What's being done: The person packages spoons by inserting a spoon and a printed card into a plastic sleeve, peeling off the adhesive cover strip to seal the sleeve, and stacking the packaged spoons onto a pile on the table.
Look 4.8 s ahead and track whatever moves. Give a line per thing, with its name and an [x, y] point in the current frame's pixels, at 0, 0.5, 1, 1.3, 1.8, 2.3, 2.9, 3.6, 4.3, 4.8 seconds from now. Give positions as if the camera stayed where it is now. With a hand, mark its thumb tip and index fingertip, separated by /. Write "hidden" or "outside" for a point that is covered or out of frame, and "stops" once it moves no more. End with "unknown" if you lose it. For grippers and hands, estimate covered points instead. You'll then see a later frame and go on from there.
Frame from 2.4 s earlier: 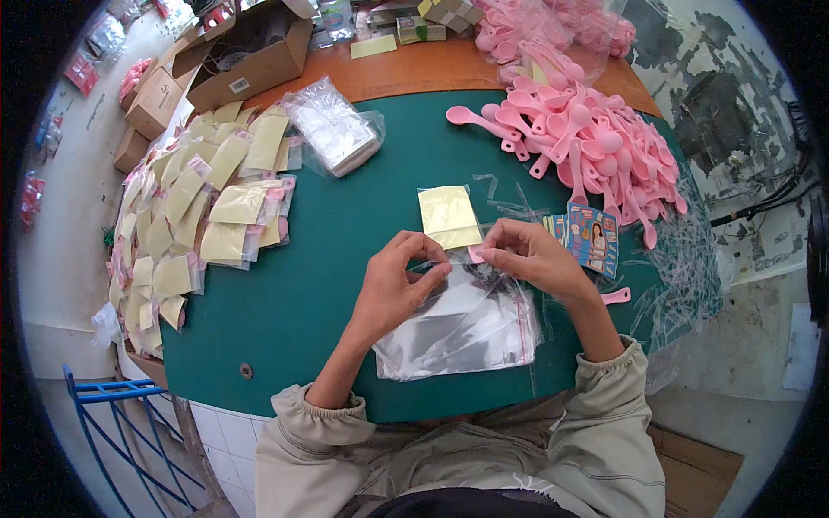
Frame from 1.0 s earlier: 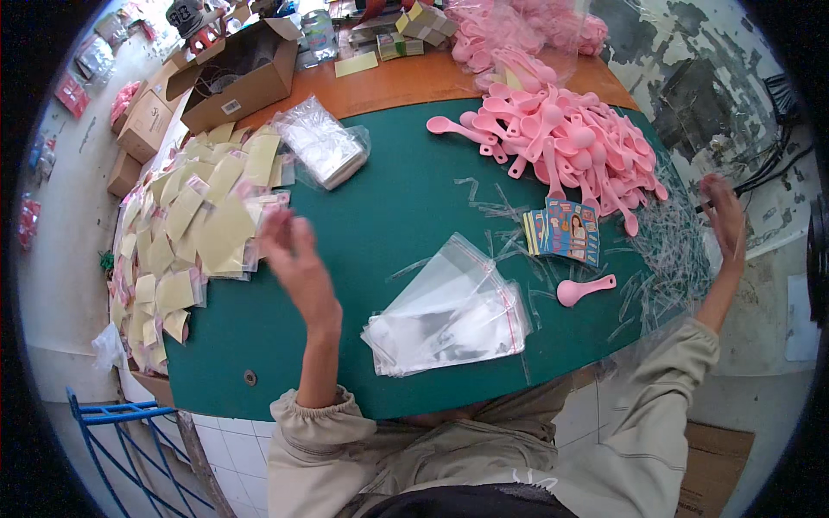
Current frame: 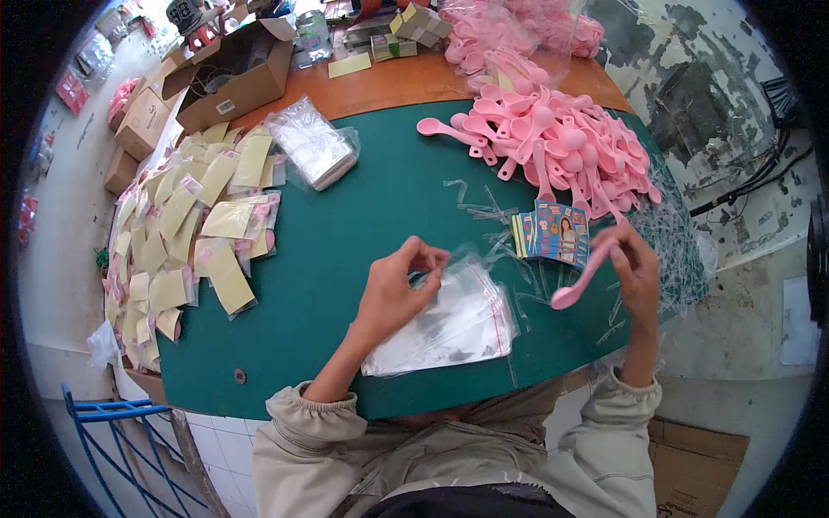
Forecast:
pink plastic spoon: [583, 278] [487, 217] [456, 270] [413, 312] [416, 308] [410, 302] [398, 300] [415, 314] [465, 273] [455, 264]
clear plastic sleeve: [434, 287] [430, 285] [435, 284] [426, 292] [430, 288] [424, 288] [412, 287] [435, 310] [466, 259] [432, 241]
printed card with yellow back: [562, 234] [562, 234] [562, 234] [562, 234] [555, 233] [502, 203] [478, 242] [452, 304] [456, 253] [430, 227]
left hand: [434, 271]/[427, 262] [433, 267]/[427, 255] [436, 270]/[443, 260] [432, 267]/[450, 271] [424, 258]/[443, 264] [429, 250]/[445, 256] [420, 252]/[431, 260] [447, 280]/[449, 251] [416, 273]/[413, 262] [424, 256]/[439, 254]
right hand: [600, 247]/[598, 242] [529, 197]/[527, 182] [485, 237]/[486, 217] [485, 270]/[466, 263] [576, 224]/[591, 209] [537, 178]/[539, 168] [504, 214]/[507, 203] [467, 285]/[482, 273] [488, 250]/[489, 238] [458, 259]/[459, 223]

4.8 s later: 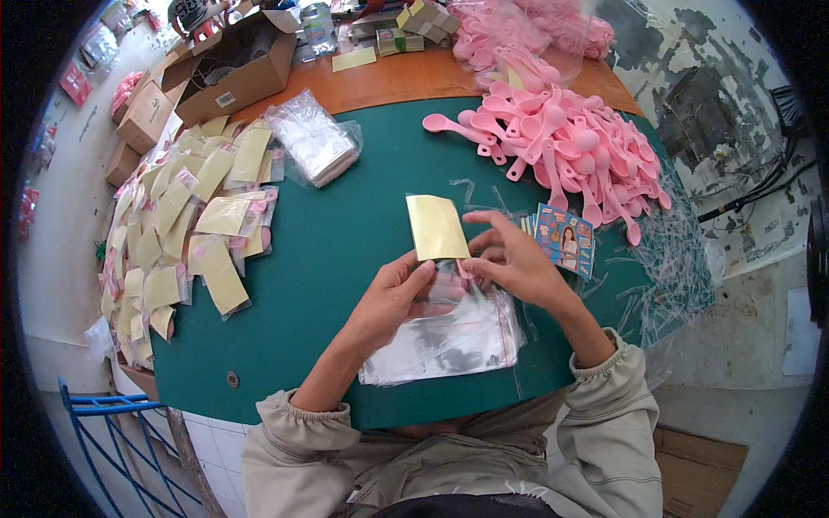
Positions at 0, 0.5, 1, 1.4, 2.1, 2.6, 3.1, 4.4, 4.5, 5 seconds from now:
pink plastic spoon: [462, 268] [459, 256] [456, 244] [453, 234] [467, 247] [464, 255] [462, 258] hidden hidden hidden
clear plastic sleeve: [439, 242] [452, 227] [452, 225] [439, 219] [440, 227] [439, 227] [435, 228] [232, 198] stops
printed card with yellow back: [437, 228] [453, 208] [451, 213] [439, 201] [435, 220] [435, 219] [432, 221] [226, 198] stops
clear plastic sleeve: hidden hidden hidden hidden hidden hidden hidden [440, 297] [432, 278] [432, 299]
left hand: [429, 258]/[445, 256] [419, 262]/[407, 238] [430, 272]/[430, 243] [406, 249]/[427, 245] [437, 273]/[433, 257] [430, 267]/[419, 265] [426, 260]/[420, 241] [436, 270]/[424, 264] [424, 260]/[413, 257] [431, 264]/[432, 248]
right hand: [465, 263]/[467, 224] [444, 286]/[448, 267] [440, 304]/[443, 294] [552, 195]/[559, 183] [481, 260]/[482, 248] [469, 249]/[475, 251] [471, 249]/[475, 240] [517, 204]/[525, 199] [509, 210]/[518, 204] [527, 196]/[531, 194]

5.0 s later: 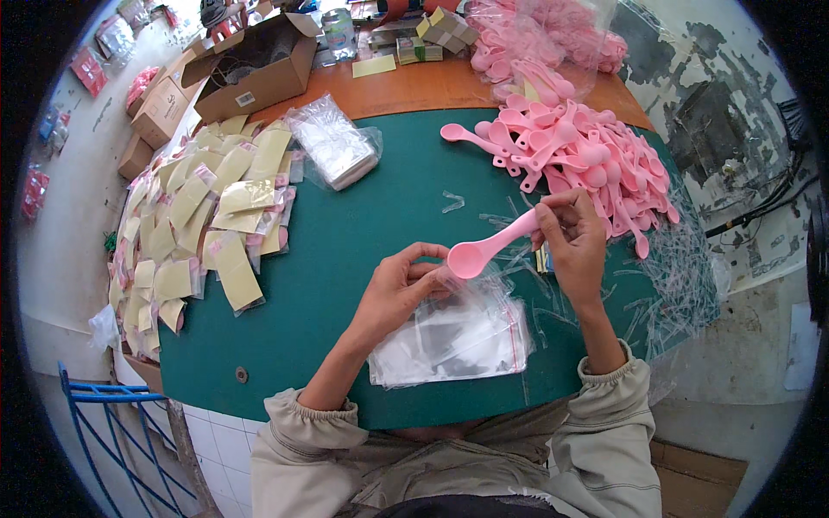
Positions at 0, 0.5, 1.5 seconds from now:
pink plastic spoon: [495, 242] [485, 254] [422, 323]
left hand: [447, 269]/[448, 254] [451, 277]/[458, 264] [445, 265]/[463, 279]
right hand: [543, 206]/[546, 205] [533, 214]/[536, 212] [485, 278]/[472, 267]

